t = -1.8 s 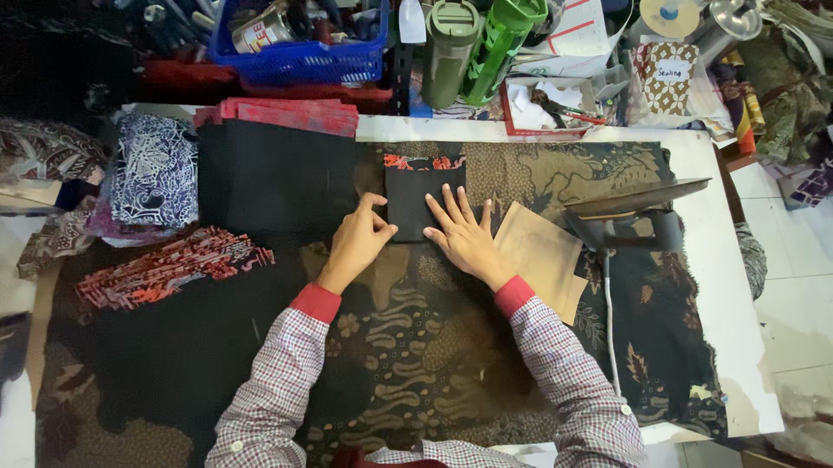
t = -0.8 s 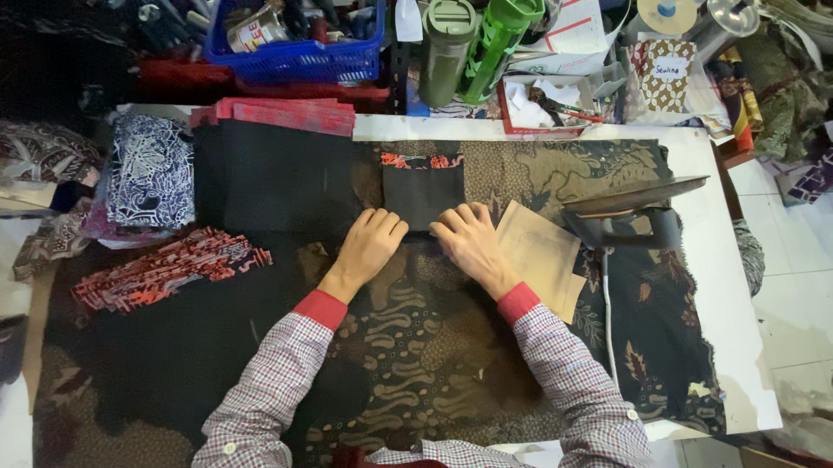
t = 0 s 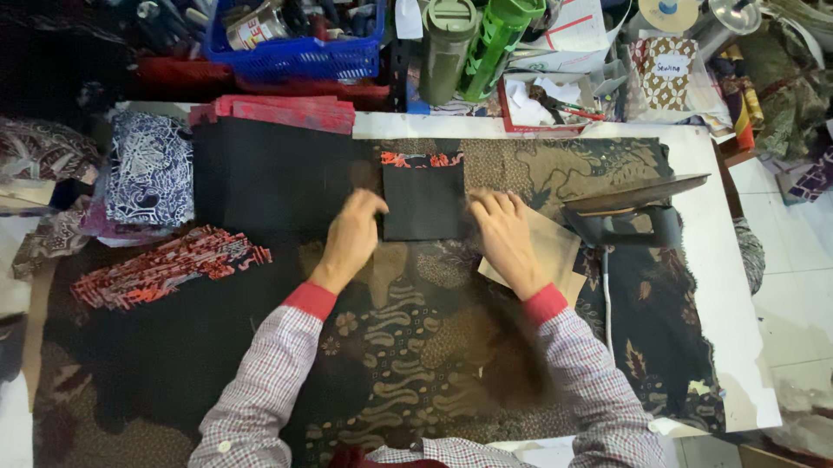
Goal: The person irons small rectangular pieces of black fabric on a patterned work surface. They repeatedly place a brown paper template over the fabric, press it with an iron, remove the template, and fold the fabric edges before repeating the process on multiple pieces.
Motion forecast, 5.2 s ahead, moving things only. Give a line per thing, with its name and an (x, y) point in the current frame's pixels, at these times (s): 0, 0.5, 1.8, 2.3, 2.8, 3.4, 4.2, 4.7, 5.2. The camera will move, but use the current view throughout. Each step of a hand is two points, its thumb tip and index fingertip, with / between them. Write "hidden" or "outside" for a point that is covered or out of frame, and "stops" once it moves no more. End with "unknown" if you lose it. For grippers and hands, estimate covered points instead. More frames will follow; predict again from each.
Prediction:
large brown paper template: (540, 247) (540, 247) (540, 247) (540, 247) (540, 247) (540, 247) (540, 247) (507, 249) (513, 243)
left hand: (372, 215)/(380, 208) (390, 174)/(378, 156) (388, 185)/(395, 157) (385, 206)/(373, 208) (387, 212)/(374, 212) (385, 208)/(374, 210) (404, 206)/(381, 166) (194, 270)/(182, 253) (195, 268)/(190, 253)
right hand: (479, 224)/(467, 208) (396, 217)/(431, 160) (395, 225)/(419, 162) (404, 198)/(407, 157) (379, 167)/(374, 169) (388, 166)/(369, 155) (415, 205)/(436, 156) (504, 284)/(519, 249) (511, 288)/(529, 256)

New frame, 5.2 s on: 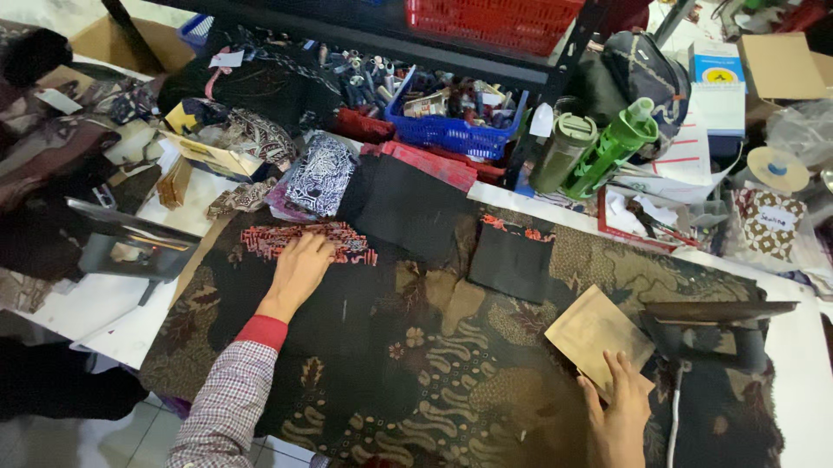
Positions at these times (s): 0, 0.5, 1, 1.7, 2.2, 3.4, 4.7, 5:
large brown paper template: (596, 337) (605, 337) (599, 349) (612, 337) (489, 381) (486, 395) stops
black fabric piece with orange trim: hidden (301, 287) (427, 297) (491, 382) (495, 369) stops
left hand: (330, 259)/(332, 246) (321, 282)/(319, 272) (422, 289)/(423, 279) (488, 451)/(492, 442) (448, 380)/(455, 347) (444, 429)/(458, 358) stops
right hand: (584, 380)/(610, 353) (589, 386)/(614, 359) (574, 382)/(609, 367) (616, 395)/(613, 357) (497, 440)/(485, 401) (518, 449)/(517, 421) stops

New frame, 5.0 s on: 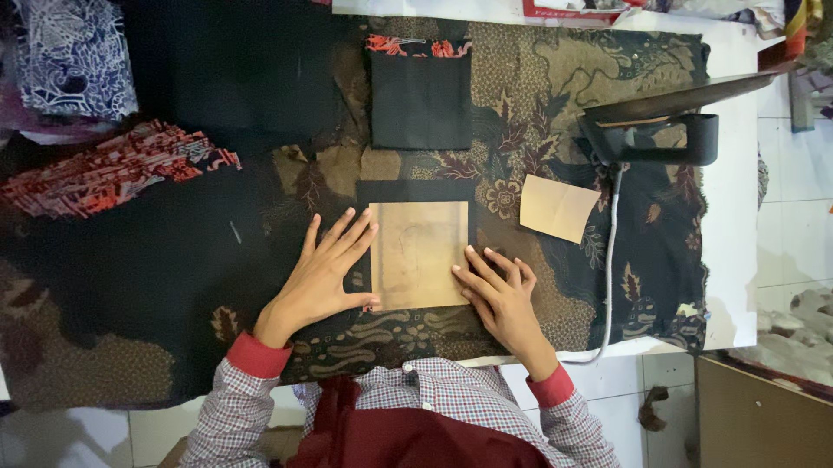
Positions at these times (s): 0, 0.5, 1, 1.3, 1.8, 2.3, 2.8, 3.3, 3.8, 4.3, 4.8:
electric clothes iron: (661, 124) (661, 124) (661, 124) (661, 124) (661, 124) (661, 124) (661, 124) (661, 124) (696, 125) (504, 298) (490, 281)
left hand: (379, 306)/(375, 225) (380, 306)/(375, 226) (381, 302)/(376, 225) (390, 303)/(380, 226) (441, 291)/(465, 243) (439, 296)/(463, 243) (437, 286)/(484, 252) (439, 289)/(471, 258) (437, 298)/(467, 260) (439, 292)/(462, 262) (428, 291)/(456, 260)
right hand: (466, 292)/(456, 268) (466, 293)/(456, 270) (467, 294)/(457, 270) (466, 295)/(457, 271) (477, 296)/(500, 265) (471, 294)/(486, 285) (462, 302)/(473, 285) (509, 280)/(523, 264) (709, 141)/(722, 134) (514, 293)/(542, 298) (496, 273)/(527, 285)

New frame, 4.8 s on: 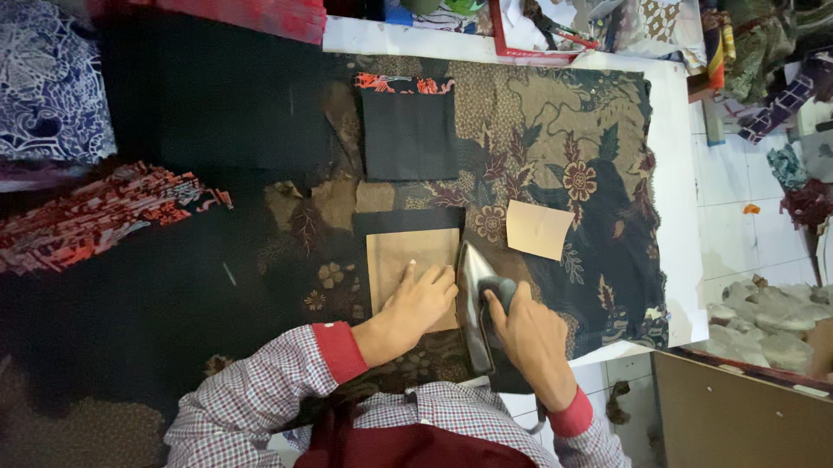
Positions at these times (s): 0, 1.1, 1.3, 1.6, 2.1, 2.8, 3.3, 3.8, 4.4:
electric clothes iron: (484, 304) (471, 288) (479, 307) (507, 316) (610, 130) (607, 121) stops
small brown paper card: (538, 230) (538, 230) (538, 230) (538, 230) (538, 230) (495, 259) (455, 237) (488, 198) (520, 210)
left hand: (422, 319)/(448, 286) (414, 312)/(440, 258) (415, 310)/(452, 250) (419, 307)/(450, 258) (421, 305)/(452, 255) (421, 315)/(451, 254) (422, 319)/(442, 232) (410, 310)/(421, 239) (360, 302)/(366, 274)
right hand: (489, 295)/(517, 304) (471, 276)/(499, 281) (478, 300)/(506, 304) (516, 304)/(540, 296) (608, 146)/(618, 136) (521, 291)/(493, 256) (473, 262)/(447, 234) (507, 233)/(491, 199) (401, 313)/(391, 263)

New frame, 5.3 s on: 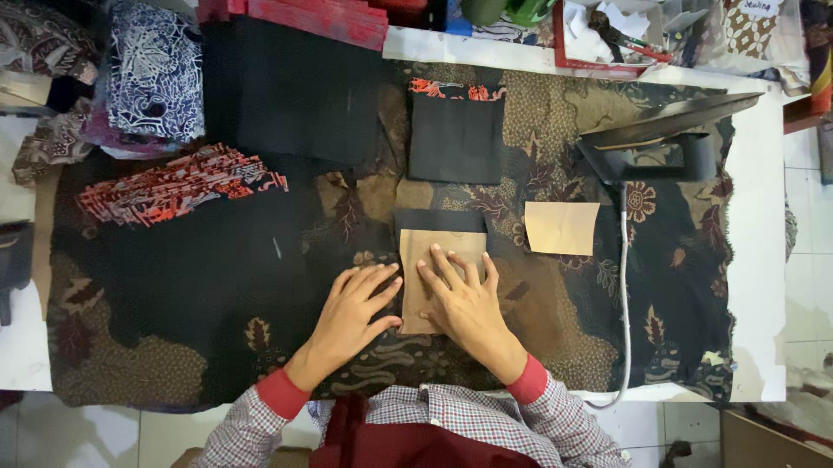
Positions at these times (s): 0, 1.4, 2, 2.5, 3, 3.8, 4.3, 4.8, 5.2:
electric clothes iron: (659, 140) (521, 290) (438, 346) (424, 325) (424, 306) (424, 290) (428, 268) (459, 270) (696, 148)
left hand: (398, 323)/(398, 279) (397, 313)/(408, 262) (395, 285)/(411, 259) (402, 259)/(407, 261) (410, 230)/(406, 233) (417, 209)/(419, 207) (403, 217)/(408, 208) (408, 305)/(414, 289) (423, 304)/(423, 284)
right hand: (426, 313)/(423, 264) (541, 292)/(564, 284) (444, 365)/(463, 352) (422, 327)/(447, 323) (423, 310)/(447, 304) (422, 286)/(448, 285) (423, 247)/(447, 250) (466, 237)/(491, 230) (697, 165)/(719, 169)

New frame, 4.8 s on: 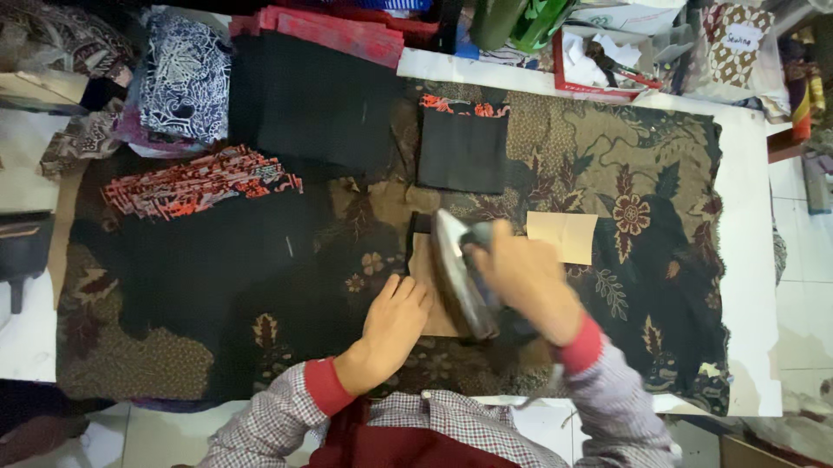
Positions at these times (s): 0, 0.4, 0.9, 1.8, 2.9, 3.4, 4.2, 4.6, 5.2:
electric clothes iron: (469, 276) (686, 165) (674, 184) stops
small brown paper card: (564, 235) (564, 235) (551, 230) (411, 261) (574, 191) stops
black fabric piece with orange trim: (440, 274) (452, 272) (446, 277) (445, 283) (450, 273) (456, 276) stops
left hand: (418, 310)/(424, 295) (432, 310)/(432, 291) (449, 316)/(446, 297) (465, 329)/(461, 325) (468, 279)/(472, 273) (487, 283)/(494, 265) (481, 296)/(491, 268) (485, 291)/(491, 261) (482, 294)/(489, 259)
right hand: (477, 244)/(499, 238) (689, 179)/(709, 183) (555, 255)/(546, 218) (424, 281)/(389, 269) (518, 240)/(518, 233) (495, 236)/(503, 222) (503, 248)/(509, 237) (503, 250)/(509, 235) (502, 259)/(504, 246)

